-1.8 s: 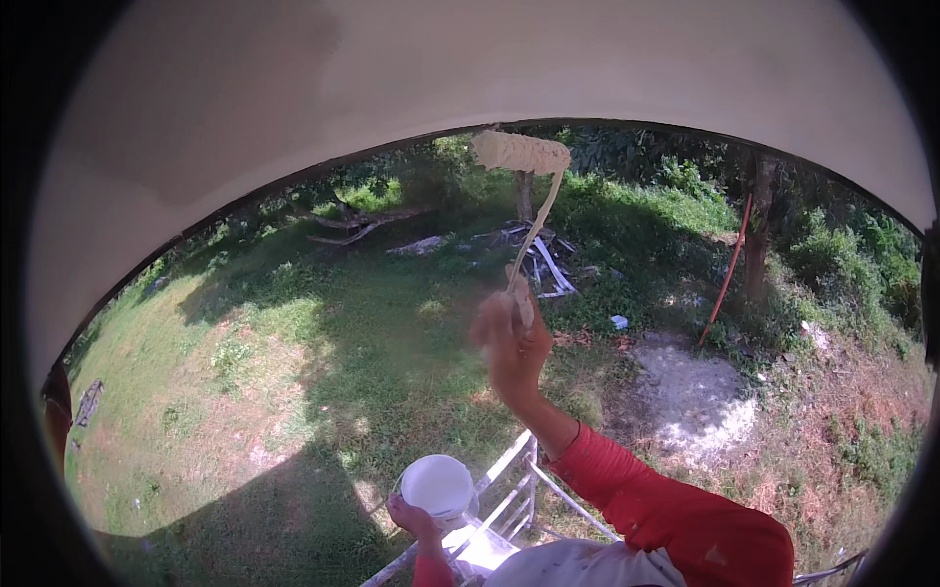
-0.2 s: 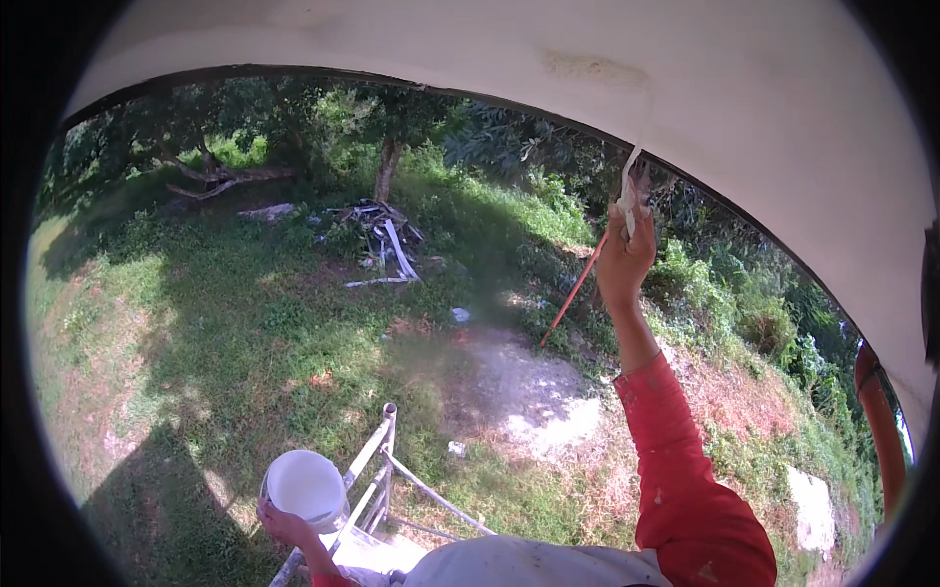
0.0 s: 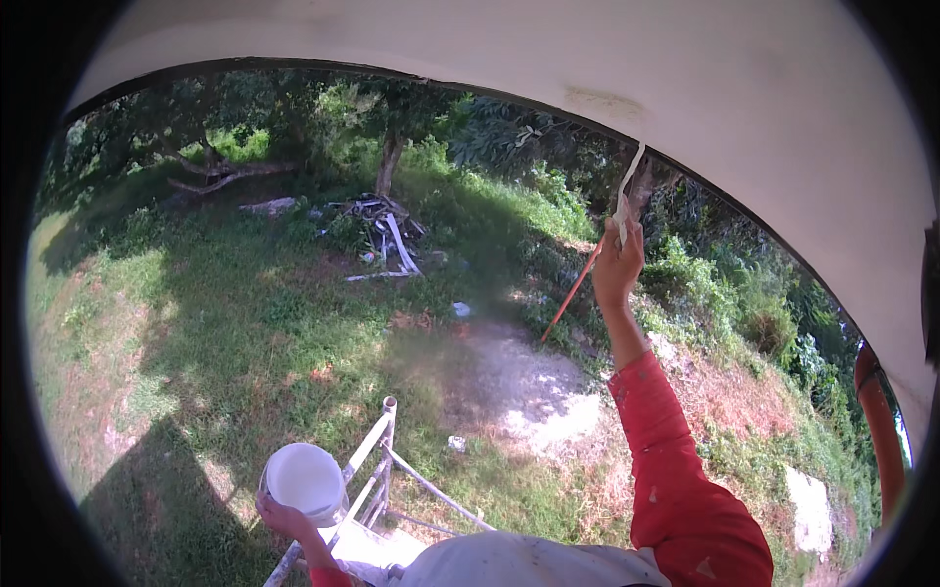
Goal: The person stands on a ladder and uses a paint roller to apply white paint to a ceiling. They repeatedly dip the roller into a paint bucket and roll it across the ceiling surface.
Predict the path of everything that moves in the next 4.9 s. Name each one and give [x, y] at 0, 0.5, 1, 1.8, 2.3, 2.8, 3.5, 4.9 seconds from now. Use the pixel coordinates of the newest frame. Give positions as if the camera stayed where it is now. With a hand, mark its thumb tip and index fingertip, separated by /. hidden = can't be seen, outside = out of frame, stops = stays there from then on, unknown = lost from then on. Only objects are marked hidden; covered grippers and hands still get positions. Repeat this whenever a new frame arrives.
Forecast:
small paint roller: [639, 153] [591, 126] [547, 110] [467, 81] [601, 89] [649, 94] [649, 110] [421, 414]
right hand: [612, 219]/[622, 197] [579, 193]/[588, 167] [556, 179]/[559, 149] [505, 150]/[499, 117] [592, 170]/[610, 128] [606, 172]/[634, 139] [564, 199]/[582, 154] [448, 476]/[449, 483]

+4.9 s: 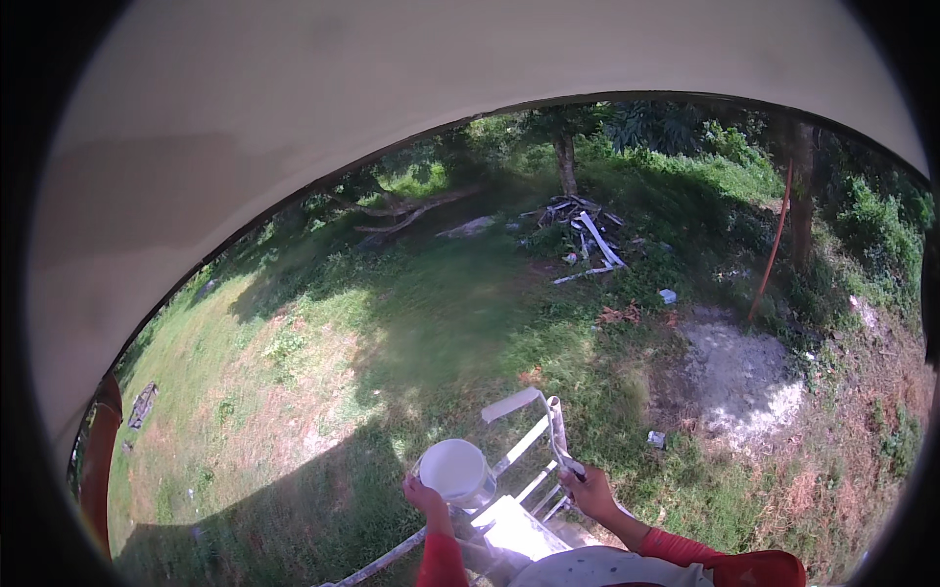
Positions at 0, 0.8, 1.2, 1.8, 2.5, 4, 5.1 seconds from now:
small paint roller: [548, 414] [547, 411] [543, 408] [499, 401] [467, 453] [450, 477] [449, 479]
right hand: [562, 473]/[564, 479] [549, 462]/[548, 458] [541, 463]/[543, 457] [521, 455]/[525, 442] [502, 461]/[503, 453] [446, 448]/[443, 447] [450, 454]/[450, 451]

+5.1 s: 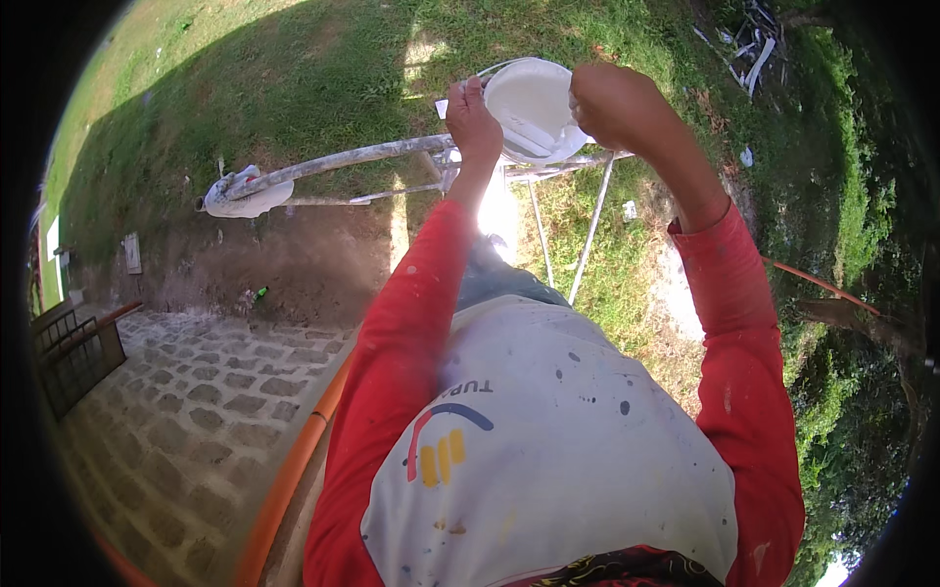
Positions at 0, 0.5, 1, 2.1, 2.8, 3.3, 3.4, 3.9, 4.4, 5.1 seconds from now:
small paint roller: [546, 138] [567, 142] [605, 139] hidden hidden hidden hidden hidden hidden hidden
right hand: [585, 110]/[587, 104] [603, 133]/[604, 132] [685, 205]/[689, 184] unknown

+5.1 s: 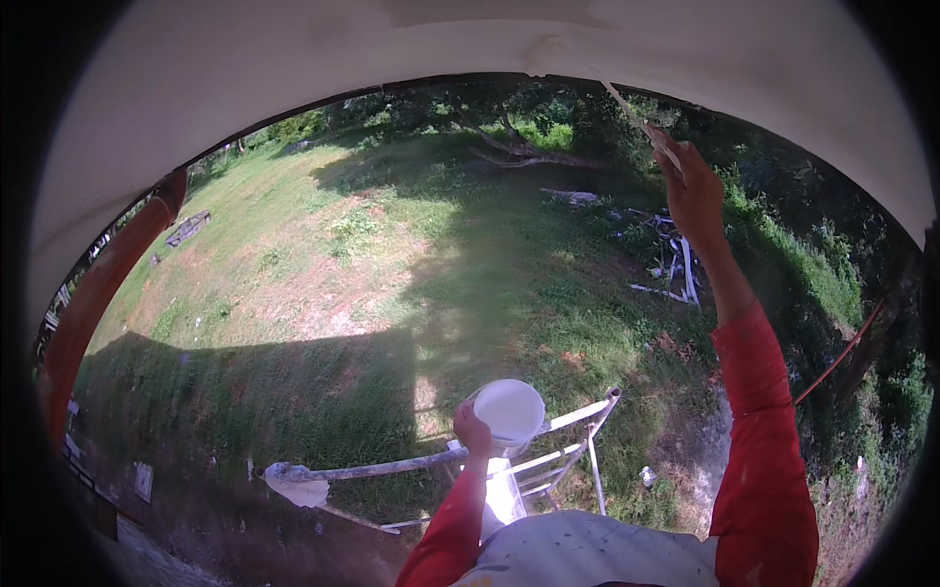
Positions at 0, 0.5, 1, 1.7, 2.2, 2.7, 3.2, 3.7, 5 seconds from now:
small paint roller: [608, 87] [698, 111] [531, 79] [579, 85] [701, 111] [573, 83] [439, 84] [616, 93] [685, 110]
right hand: [662, 154]/[654, 127] [722, 173]/[720, 151] [593, 132]/[580, 105] [633, 145]/[625, 121] [725, 175]/[723, 156] [625, 142]/[617, 121] [515, 128]/[497, 103] [656, 153]/[653, 130] [711, 172]/[710, 153]

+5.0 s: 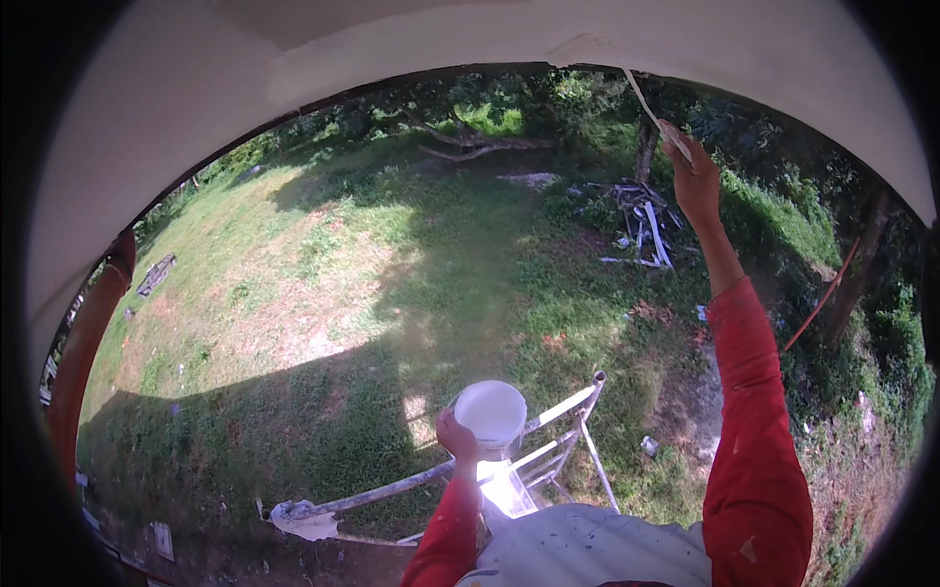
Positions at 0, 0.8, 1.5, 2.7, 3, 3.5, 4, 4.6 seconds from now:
small paint roller: [632, 81] [441, 74] [615, 70] [398, 74] [579, 59] [678, 77] [631, 66] [411, 72]
right hand: [668, 143]/[665, 123] [526, 127]/[498, 97] [664, 146]/[657, 115] [504, 131]/[468, 89] [648, 144]/[640, 112] [718, 159]/[712, 127] [689, 148]/[681, 113] [520, 128]/[480, 90]

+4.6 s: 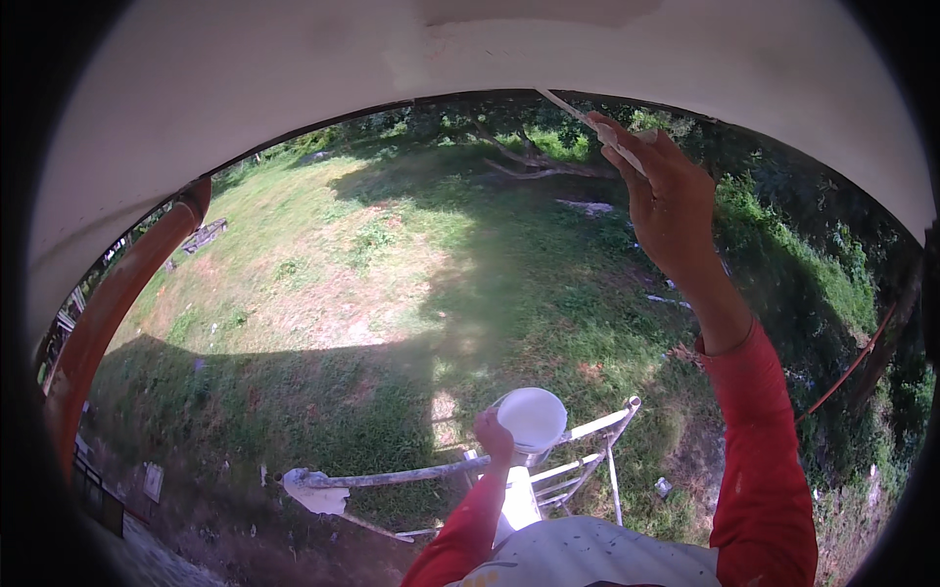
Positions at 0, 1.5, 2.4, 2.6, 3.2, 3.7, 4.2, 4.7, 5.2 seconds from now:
small paint roller: [540, 91] [521, 98] [474, 101] [512, 102] [515, 96] [510, 92] [567, 236] [596, 389] [559, 440]
right hand: [618, 153]/[595, 117] [606, 180]/[591, 147] [563, 171]/[543, 139] [582, 166]/[565, 137] [580, 171]/[571, 142] [575, 165]/[568, 128] [594, 343]/[587, 321] [610, 457]/[613, 440] [583, 466]/[579, 455]

